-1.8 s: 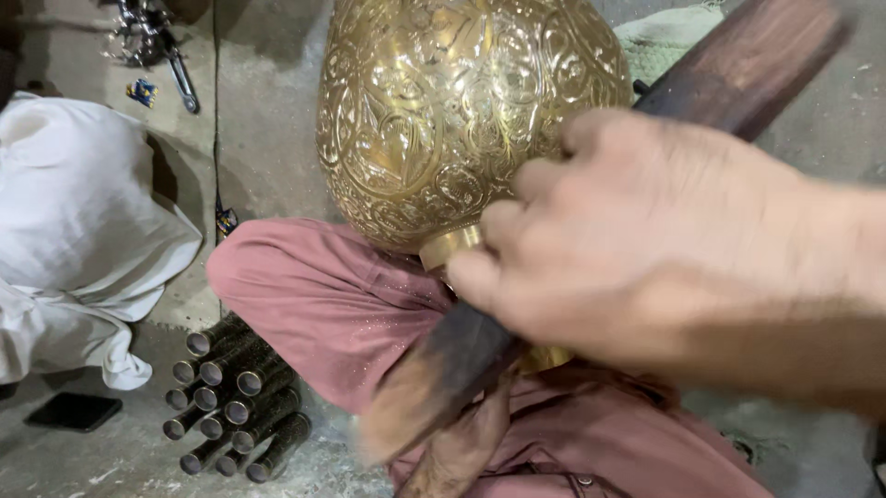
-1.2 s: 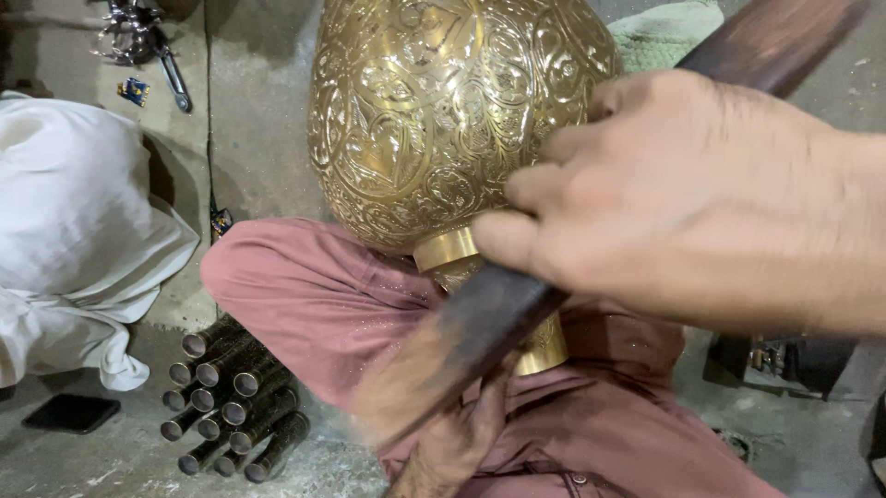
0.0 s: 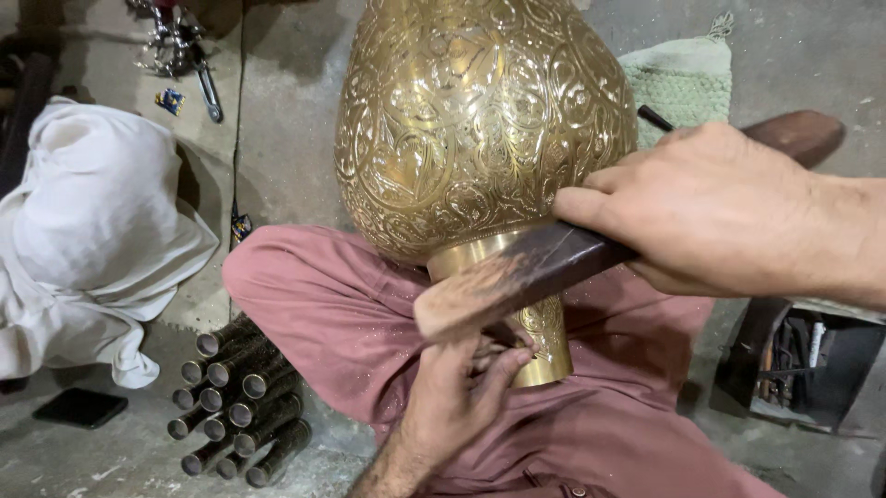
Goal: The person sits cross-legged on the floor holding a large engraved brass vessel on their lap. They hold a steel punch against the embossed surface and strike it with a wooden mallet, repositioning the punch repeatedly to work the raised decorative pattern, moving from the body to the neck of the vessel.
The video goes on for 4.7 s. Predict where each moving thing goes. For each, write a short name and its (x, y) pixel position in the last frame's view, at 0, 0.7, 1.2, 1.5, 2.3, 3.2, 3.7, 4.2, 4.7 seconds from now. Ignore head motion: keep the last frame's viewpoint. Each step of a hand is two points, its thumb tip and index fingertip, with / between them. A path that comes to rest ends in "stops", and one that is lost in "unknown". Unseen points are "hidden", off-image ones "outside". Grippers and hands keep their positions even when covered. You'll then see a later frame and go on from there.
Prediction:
dark wooden mallet stick: (630, 224) (593, 243) (616, 238) (611, 255) (618, 287) (583, 227) (558, 252) (587, 223) (564, 237)
small steel punch: (504, 336) (502, 342) hidden hidden hidden (491, 332) (493, 337) (495, 343) (492, 353)
left hand: (525, 357)/(505, 340) (522, 359)/(495, 327) (532, 362)/(516, 341) (522, 367)/(509, 327) (523, 363)/(537, 336) (514, 358)/(497, 326) (516, 356)/(500, 343) (514, 358)/(497, 332) (512, 364)/(491, 343)
right hand: (607, 246)/(600, 223) (599, 246)/(581, 234) (606, 259)/(599, 236) (611, 288)/(584, 243) (620, 302)/(585, 244) (622, 252)/(612, 214) (582, 271)/(566, 230) (582, 249)/(568, 210) (565, 277)/(561, 222)

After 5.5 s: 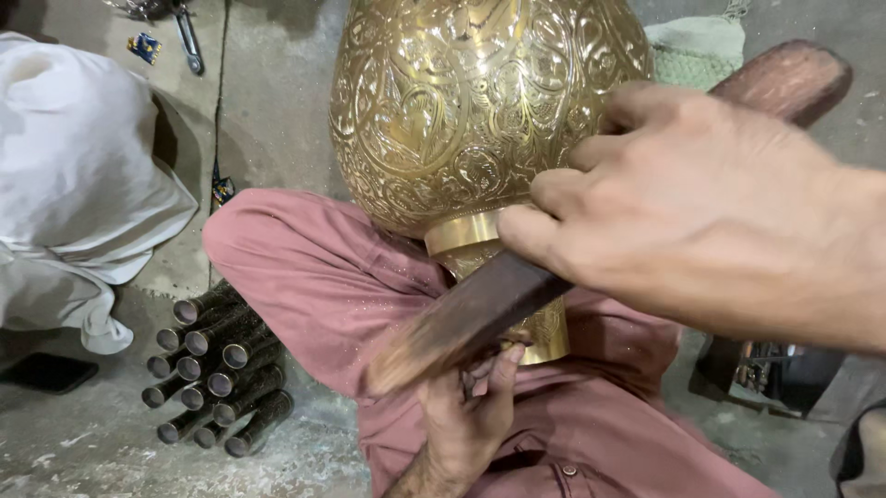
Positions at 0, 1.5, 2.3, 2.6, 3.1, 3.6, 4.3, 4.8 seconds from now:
dark wooden mallet stick: (609, 221) (665, 267) (670, 219) (656, 162) (614, 196) (648, 233) (805, 401) (823, 239)
small steel punch: (507, 339) hidden (506, 295) (513, 296) (511, 298) (519, 296) (614, 369) (579, 310)
left hand: (514, 349)/(497, 332) (518, 356)/(510, 335) (519, 329)/(510, 278) (519, 331)/(517, 279) (521, 334)/(512, 284) (527, 333)/(520, 281) (563, 368)/(621, 357) (547, 342)/(573, 297)
right hand: (563, 265)/(573, 215) (631, 321)/(616, 248) (705, 249)/(691, 203) (645, 242)/(640, 193) (667, 248)/(631, 198) (684, 263)/(678, 223) (710, 351)/(756, 341) (753, 318)/(748, 275)

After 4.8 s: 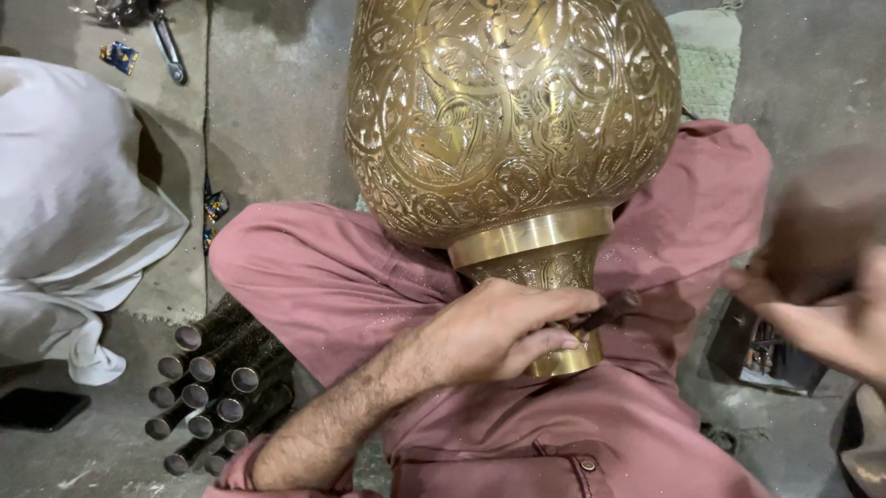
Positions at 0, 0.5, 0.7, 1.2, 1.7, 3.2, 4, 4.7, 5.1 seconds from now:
dark wooden mallet stick: (828, 228) (647, 208) (641, 211) (647, 186) (649, 208) (855, 388) (660, 196) (656, 194) (668, 193)
small steel punch: (604, 313) (523, 309) (515, 322) (531, 307) (541, 305) (640, 375) (525, 317) (531, 315) (522, 310)
left hand: (574, 347)/(597, 300) (539, 340)/(526, 301) (536, 347)/(521, 324) (549, 336)/(534, 299) (552, 340)/(533, 297) (581, 374)/(641, 362) (544, 349)/(530, 319) (547, 345)/(538, 308) (547, 339)/(534, 304)
right hand: (763, 307)/(757, 266) (690, 230)/(670, 181) (663, 230)/(647, 194) (671, 223)/(666, 172) (678, 232)/(661, 187) (757, 358)/(784, 364) (683, 216)/(675, 157) (682, 233)/(666, 195) (698, 215)/(694, 179)

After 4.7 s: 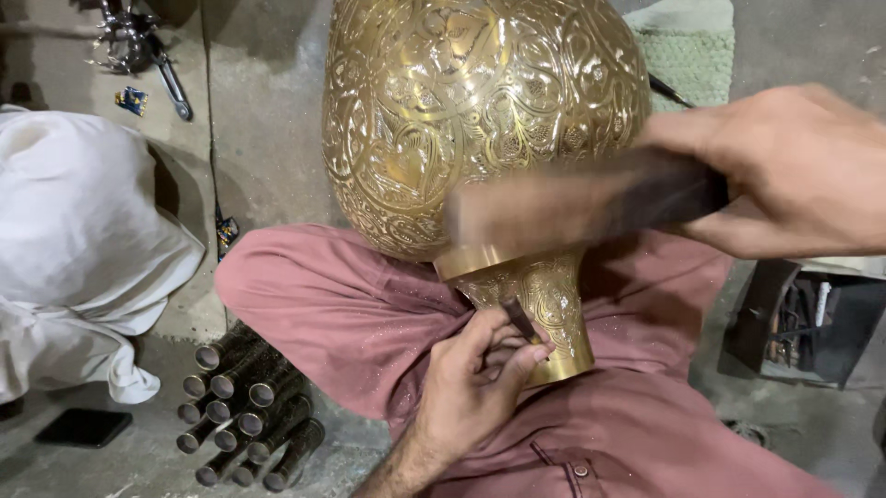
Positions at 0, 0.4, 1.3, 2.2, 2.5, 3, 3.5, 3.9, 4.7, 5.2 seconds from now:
dark wooden mallet stick: (644, 191) (658, 189) (617, 212) (635, 183) (655, 208) (670, 184) (659, 209) (658, 222) (696, 229) (694, 231)
small steel punch: (522, 322) (512, 318) (524, 311) (525, 312) (532, 313) (521, 315) (523, 318) (541, 315) (558, 309) (559, 308)
left hand: (539, 352)/(528, 315) (539, 346)/(524, 311) (543, 344)/(525, 304) (545, 346)/(530, 303) (546, 350)/(528, 309) (541, 348)/(530, 313) (537, 347)/(525, 313) (546, 354)/(538, 309) (549, 350)/(553, 299) (550, 347)/(554, 301)
right hand: (674, 230)/(655, 192) (691, 209)/(685, 172) (665, 218)/(637, 182) (667, 222)/(648, 175) (681, 228)/(659, 196) (693, 222)/(677, 160) (689, 233)/(655, 186) (684, 258)/(675, 214) (716, 255)/(709, 210) (741, 261)/(703, 206)

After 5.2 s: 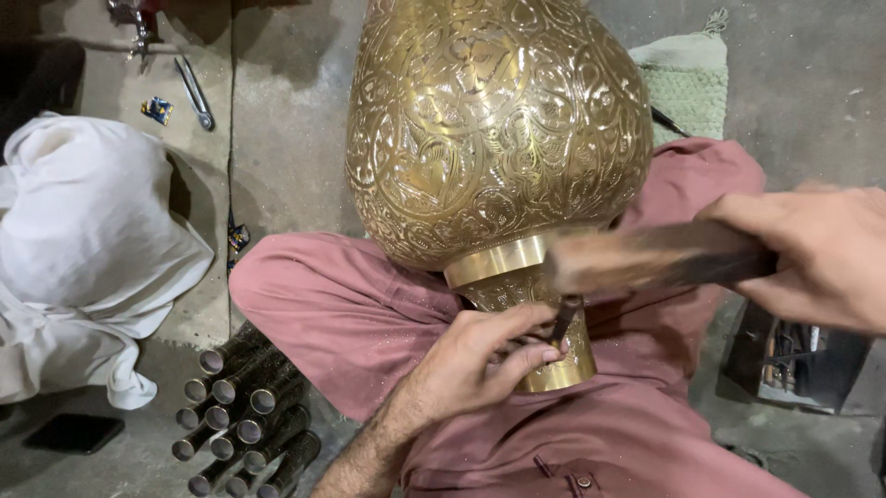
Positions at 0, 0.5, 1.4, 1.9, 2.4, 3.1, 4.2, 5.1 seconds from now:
dark wooden mallet stick: (692, 253) (655, 186) (668, 188) (676, 238) (644, 224) (629, 192) (572, 243) (548, 273)
small steel punch: (563, 321) (548, 306) (546, 309) (546, 314) (510, 328) (487, 379) (519, 383) (513, 382)
left hand: (554, 358)/(559, 314) (554, 346)/(541, 298) (552, 346)/(547, 303) (550, 351)/(540, 301) (531, 353)/(518, 335) (526, 378)/(493, 368) (530, 395)/(482, 377) (534, 382)/(513, 360)
right hand: (737, 282)/(700, 229) (677, 263)/(655, 210) (676, 257)/(645, 193) (683, 270)/(657, 217) (687, 259)/(664, 210) (608, 213)/(612, 179) (555, 280)/(522, 243) (563, 275)/(516, 249)

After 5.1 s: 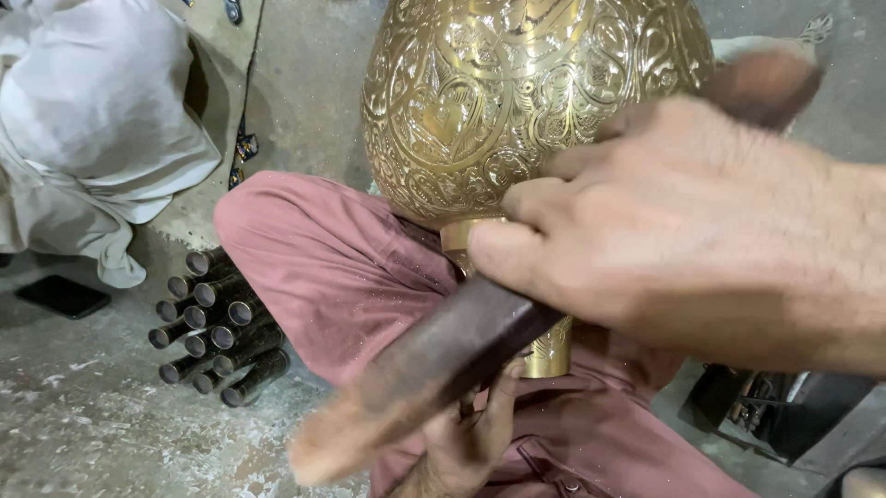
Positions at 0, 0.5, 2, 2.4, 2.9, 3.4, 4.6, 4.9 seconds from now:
dark wooden mallet stick: (561, 263) (549, 260) (620, 234) (596, 269) (594, 276) (699, 243) (744, 238) (761, 244)
small steel punch: (493, 360) (490, 358) hidden hidden hidden (405, 300) (528, 295) (540, 292)
large engraved brass vessel: (530, 104) (530, 104) (530, 104) (530, 104) (530, 104) (530, 104) (560, 110) (561, 111)
left hand: (514, 366)/(499, 340) (509, 359)/(497, 343) (501, 362)/(452, 371) (517, 369)/(469, 351) (501, 363)/(468, 351) (451, 316)/(428, 289) (524, 326)/(538, 290) (531, 324)/(548, 299)
right hand: (576, 268)/(534, 229) (584, 265)/(519, 221) (613, 278)/(553, 227) (612, 282)/(584, 232) (621, 282)/(587, 231) (706, 266)/(681, 179) (758, 272)/(755, 205) (793, 282)/(783, 221)

